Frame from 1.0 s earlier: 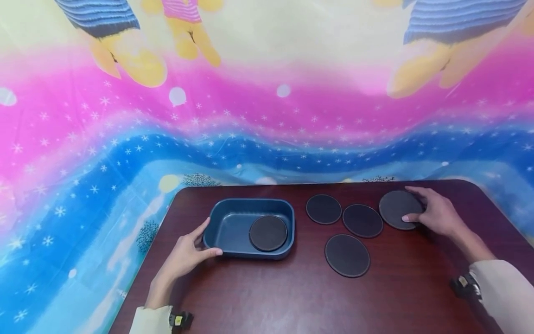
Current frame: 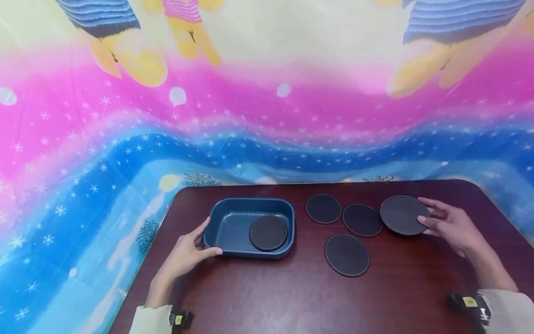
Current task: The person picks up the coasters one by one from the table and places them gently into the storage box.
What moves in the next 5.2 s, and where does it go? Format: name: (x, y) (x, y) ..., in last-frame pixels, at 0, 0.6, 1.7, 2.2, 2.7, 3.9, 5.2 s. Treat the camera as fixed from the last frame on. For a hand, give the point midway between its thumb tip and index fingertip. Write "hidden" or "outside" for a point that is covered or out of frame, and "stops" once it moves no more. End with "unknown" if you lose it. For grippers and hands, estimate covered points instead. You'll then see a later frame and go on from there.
dark round coaster: (405, 215) (402, 214) (377, 210) (363, 208) (350, 209) (321, 214) (295, 217)
right hand: (422, 207) (420, 208) (394, 204) (380, 201) (366, 201) (335, 205) (309, 207)

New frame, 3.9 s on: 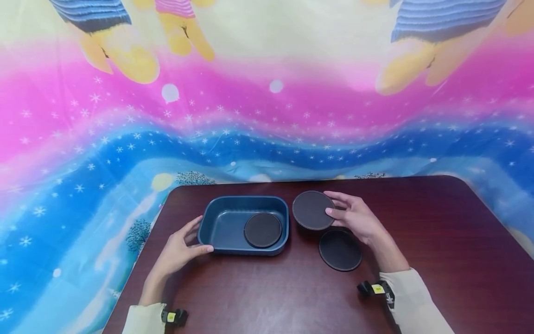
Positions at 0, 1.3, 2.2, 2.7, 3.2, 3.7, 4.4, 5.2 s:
dark round coaster: (315, 211) (289, 213) (274, 218) (269, 220) (266, 223) (264, 223) (263, 225) (264, 229)
right hand: (329, 201) (303, 203) (287, 207) (281, 209) (275, 211) (272, 211) (270, 212) (276, 205)

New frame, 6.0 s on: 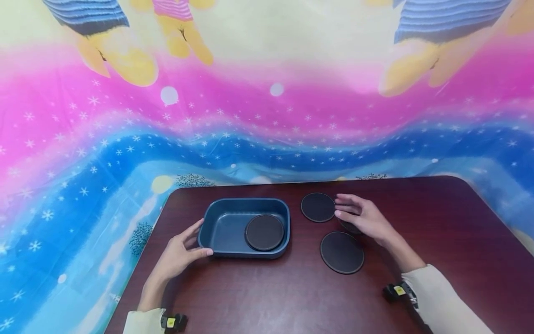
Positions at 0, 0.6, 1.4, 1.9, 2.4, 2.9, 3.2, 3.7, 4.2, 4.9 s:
dark round coaster: (355, 217) (355, 217) (358, 219) (365, 219) (367, 221) (368, 213) (368, 212) (369, 211) (368, 212) (363, 209)
right hand: (339, 204) (366, 204) (364, 212) (374, 210) (377, 211) (382, 205) (383, 205) (383, 204) (382, 204) (377, 201)

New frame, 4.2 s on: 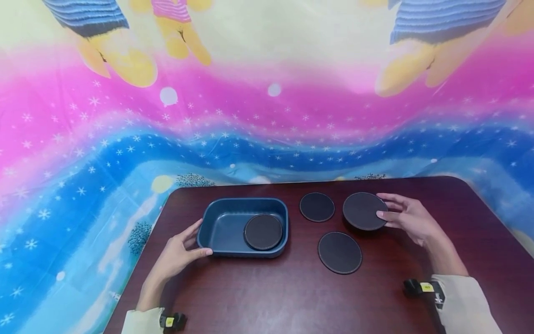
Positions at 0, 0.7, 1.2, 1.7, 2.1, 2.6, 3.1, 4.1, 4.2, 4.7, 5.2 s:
dark round coaster: (365, 212) (360, 209) (353, 203) (345, 207) (340, 208) (332, 211) (322, 213) (306, 216) (303, 217) (293, 217) (286, 217)
right hand: (380, 204) (375, 201) (368, 198) (360, 200) (355, 201) (348, 204) (337, 206) (319, 207) (317, 208) (307, 208) (300, 208)

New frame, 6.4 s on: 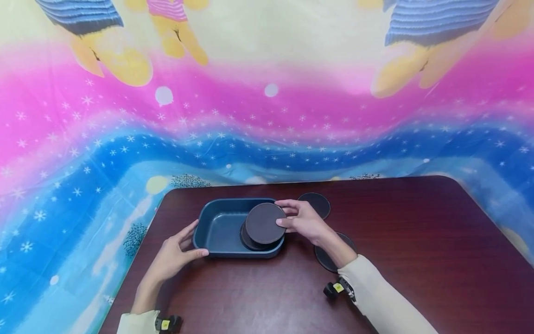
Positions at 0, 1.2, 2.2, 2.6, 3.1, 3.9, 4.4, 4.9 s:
right hand: (278, 213) (268, 214) (272, 204) (304, 203) (329, 215) (341, 236) (341, 249) (341, 248)

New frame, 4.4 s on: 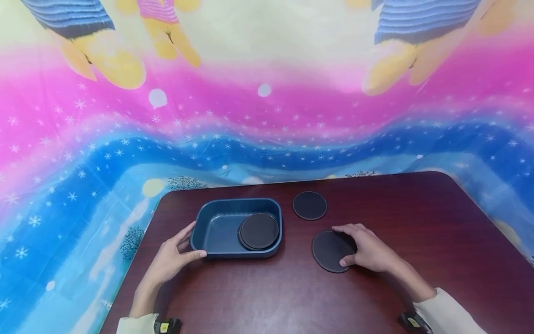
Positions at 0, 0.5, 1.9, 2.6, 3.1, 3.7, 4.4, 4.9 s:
dark round coaster: (334, 251) (333, 251) (339, 228) (343, 223) (345, 221) (344, 219) (336, 216) (331, 215)
right hand: (338, 247) (338, 245) (352, 219) (356, 215) (359, 213) (358, 211) (351, 209) (346, 208)

